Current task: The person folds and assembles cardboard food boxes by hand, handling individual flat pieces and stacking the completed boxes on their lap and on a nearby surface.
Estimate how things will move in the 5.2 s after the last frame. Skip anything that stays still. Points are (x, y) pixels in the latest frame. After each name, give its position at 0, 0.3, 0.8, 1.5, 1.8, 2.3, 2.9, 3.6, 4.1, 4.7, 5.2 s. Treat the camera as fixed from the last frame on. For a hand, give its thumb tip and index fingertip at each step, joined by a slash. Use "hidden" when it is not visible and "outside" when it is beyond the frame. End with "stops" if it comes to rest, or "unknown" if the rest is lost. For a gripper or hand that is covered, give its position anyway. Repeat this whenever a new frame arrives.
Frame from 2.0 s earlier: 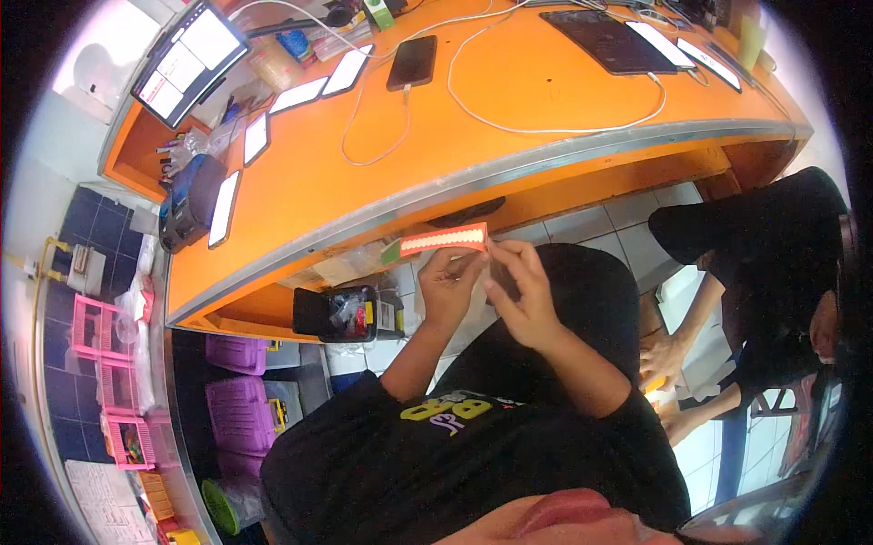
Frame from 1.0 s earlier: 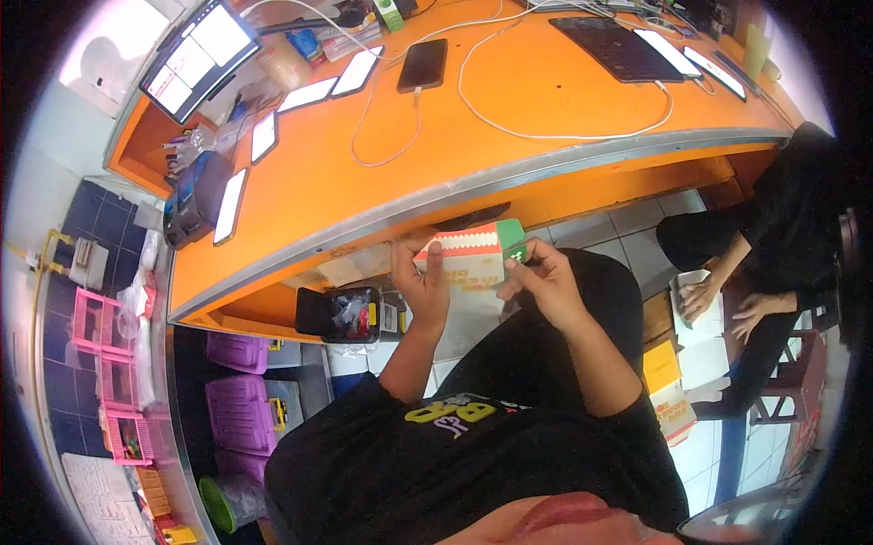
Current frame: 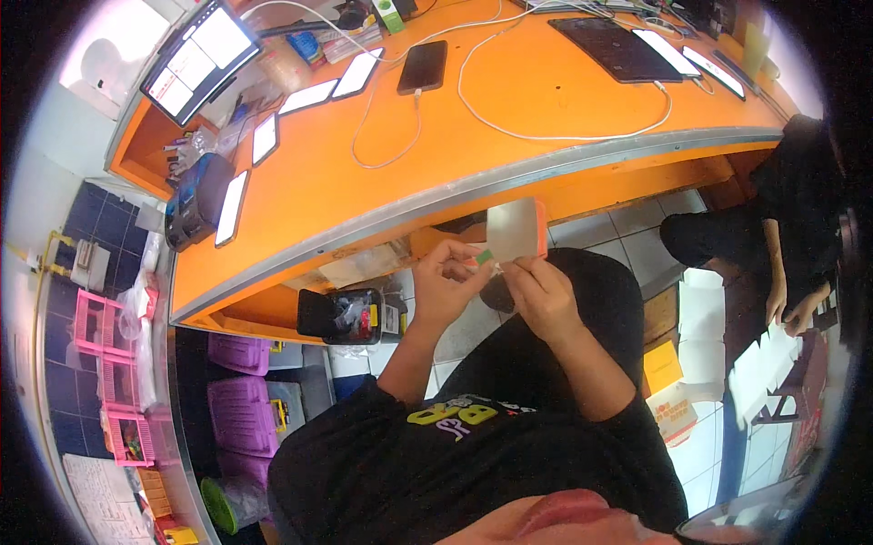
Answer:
printed yellow and white cardboard food box: (507, 237) (509, 236) (514, 236) (505, 232) (485, 256) (490, 276) (495, 299) (528, 269) (515, 299) (521, 357) (682, 364)
left hand: (488, 265)/(478, 253) (488, 275)/(489, 268) (493, 281)/(493, 273) (491, 288)/(495, 274) (499, 277)/(494, 257) (492, 258)/(461, 237) (487, 259)/(473, 257) (505, 307)/(507, 259) (487, 283)/(501, 270) (478, 325)/(490, 328) (532, 329)/(535, 326)
right hand: (511, 277)/(509, 266) (507, 290)/(504, 275) (503, 284)/(503, 274) (500, 281)/(503, 254) (521, 263)/(520, 242) (537, 249)/(528, 253) (511, 265)/(518, 264) (561, 234)/(563, 228) (537, 265)/(543, 250) (500, 397)/(459, 356) (666, 372)/(705, 332)

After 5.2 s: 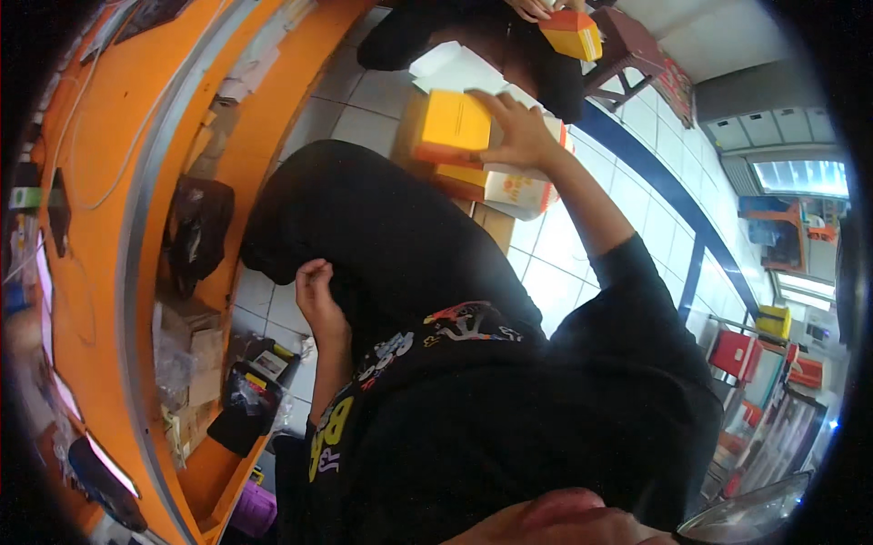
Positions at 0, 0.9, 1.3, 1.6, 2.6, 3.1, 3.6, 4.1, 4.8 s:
printed yellow and white cardboard food box: (480, 139) (485, 168) (495, 164) stops
printed yellow and white cardboard food box: (457, 68) (457, 68) (457, 68) (438, 74) (194, 187) (134, 366) (159, 301) (129, 325) (128, 352)
left hand: (322, 267)/(321, 261) (348, 268)/(345, 269) (349, 264)/(345, 264) (355, 258)/(349, 258) (337, 248)/(292, 238) (232, 299)/(221, 310) (228, 291)/(213, 294) (237, 292)/(231, 277) (261, 308)/(245, 285)
right hand: (473, 161)/(474, 94) (482, 194)/(489, 132) (436, 99)/(449, 76) (437, 107)/(454, 93) (396, 125)/(371, 120) (245, 271)/(225, 275) (255, 289)/(239, 286) (261, 279)/(239, 281) (259, 284)/(237, 278)

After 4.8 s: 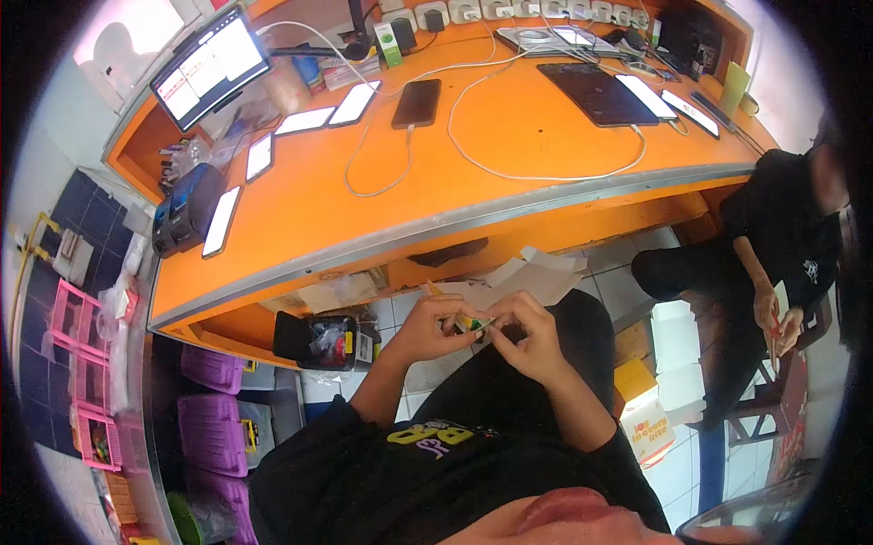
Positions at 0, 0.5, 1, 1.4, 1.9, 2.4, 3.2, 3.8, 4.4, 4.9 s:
printed yellow and white cardboard food box: (507, 289) (477, 303) (466, 324) (470, 328) (480, 321) (478, 317) (466, 292) (471, 292) (472, 307) (476, 312)
left hand: (475, 337)/(486, 318) (448, 323)/(446, 299) (477, 306)/(470, 301) (477, 304)/(468, 304) (499, 321)/(500, 308) (488, 318)/(489, 305) (474, 295)/(468, 297) (513, 343)/(519, 293) (483, 304)/(482, 294) (497, 312)/(498, 297)
right hand: (492, 327)/(493, 311) (513, 308)/(523, 282) (460, 356)/(498, 280) (509, 313)/(512, 310) (508, 309)/(514, 303) (499, 311)/(505, 305) (481, 331)/(486, 295) (531, 296)/(542, 274) (501, 317)/(508, 308) (511, 302)/(513, 296)

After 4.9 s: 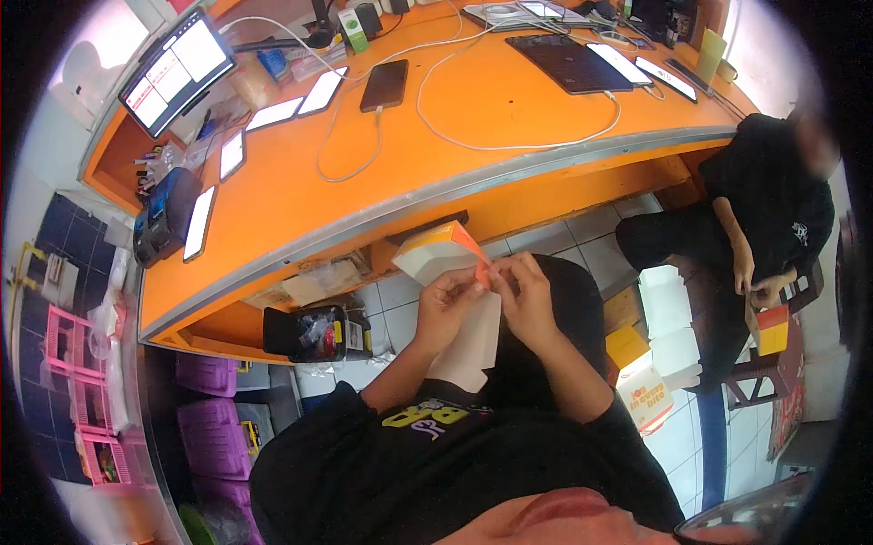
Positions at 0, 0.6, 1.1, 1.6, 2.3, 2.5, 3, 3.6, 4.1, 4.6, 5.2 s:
printed yellow and white cardboard food box: (456, 286) (455, 289) (449, 262) (456, 282) (423, 292) (417, 288) (429, 291) (428, 307) (426, 299) (425, 284) (431, 295)
left hand: (481, 287)/(481, 272) (481, 290)/(477, 276) (465, 279)/(462, 265) (463, 320)/(473, 314) (455, 281)/(465, 274) (454, 276)/(456, 269) (472, 288)/(463, 277) (479, 290)/(472, 278) (473, 289)/(466, 277) (453, 282)/(447, 278) (444, 281)/(451, 275)
right hand: (493, 275)/(496, 269) (489, 285)/(493, 280) (482, 290)/(480, 287) (480, 279)/(484, 275) (465, 311)/(458, 282) (477, 293)/(478, 272) (491, 277)/(500, 282) (496, 274)/(500, 271) (466, 312)/(464, 282) (465, 315)/(469, 271) (461, 282)/(450, 268)

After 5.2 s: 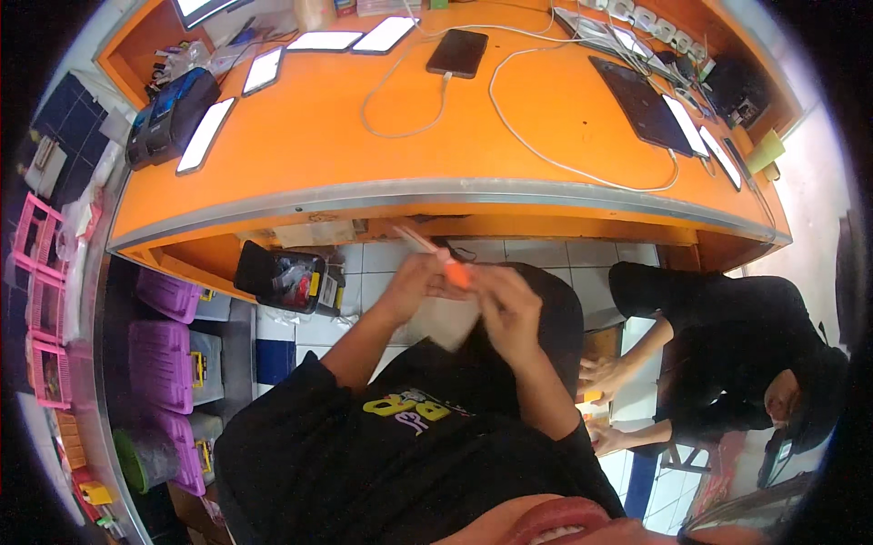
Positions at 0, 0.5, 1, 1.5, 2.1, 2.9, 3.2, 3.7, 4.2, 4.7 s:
printed yellow and white cardboard food box: (445, 289) (454, 303) (453, 302) (460, 308) (462, 298) (466, 306) (464, 298) (463, 287) (453, 291) (455, 268)
left hand: (463, 278)/(469, 273) (478, 263)/(466, 262) (472, 265)/(462, 269) (475, 271)/(467, 270) (480, 268)/(469, 264) (489, 284)/(480, 283) (475, 269)/(464, 268) (485, 281)/(482, 269) stops
right hand: (481, 286)/(476, 269) (502, 278)/(502, 275) (494, 282)/(496, 277) (508, 273)/(512, 270) (512, 279)/(505, 276) (516, 272)/(527, 274) (504, 281)/(505, 276) (499, 279)/(505, 276) (492, 284)/(496, 275) (482, 300)/(487, 273)

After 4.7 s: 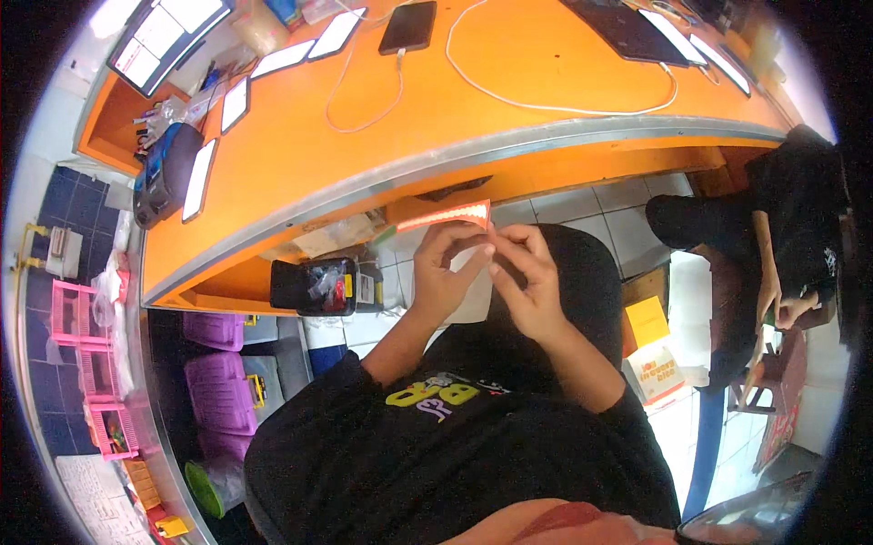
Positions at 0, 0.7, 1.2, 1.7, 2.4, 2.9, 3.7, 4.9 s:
printed yellow and white cardboard food box: (457, 243) (469, 226) (508, 203) (517, 216) (516, 216) (521, 216) (519, 211) (531, 262)
left hand: (486, 247)/(480, 233) (451, 233)/(427, 227) (453, 221)/(438, 212) (477, 241)/(469, 229) (481, 252)/(491, 241) (479, 255)/(494, 247) (484, 271)/(491, 264) (496, 300)/(498, 263)
right hand: (493, 269)/(490, 240) (514, 246)/(518, 237) (516, 243)/(516, 237) (492, 268)/(495, 254) (502, 264)/(499, 251) (499, 271)/(494, 260) (495, 269)/(495, 236) (564, 240)/(567, 224)

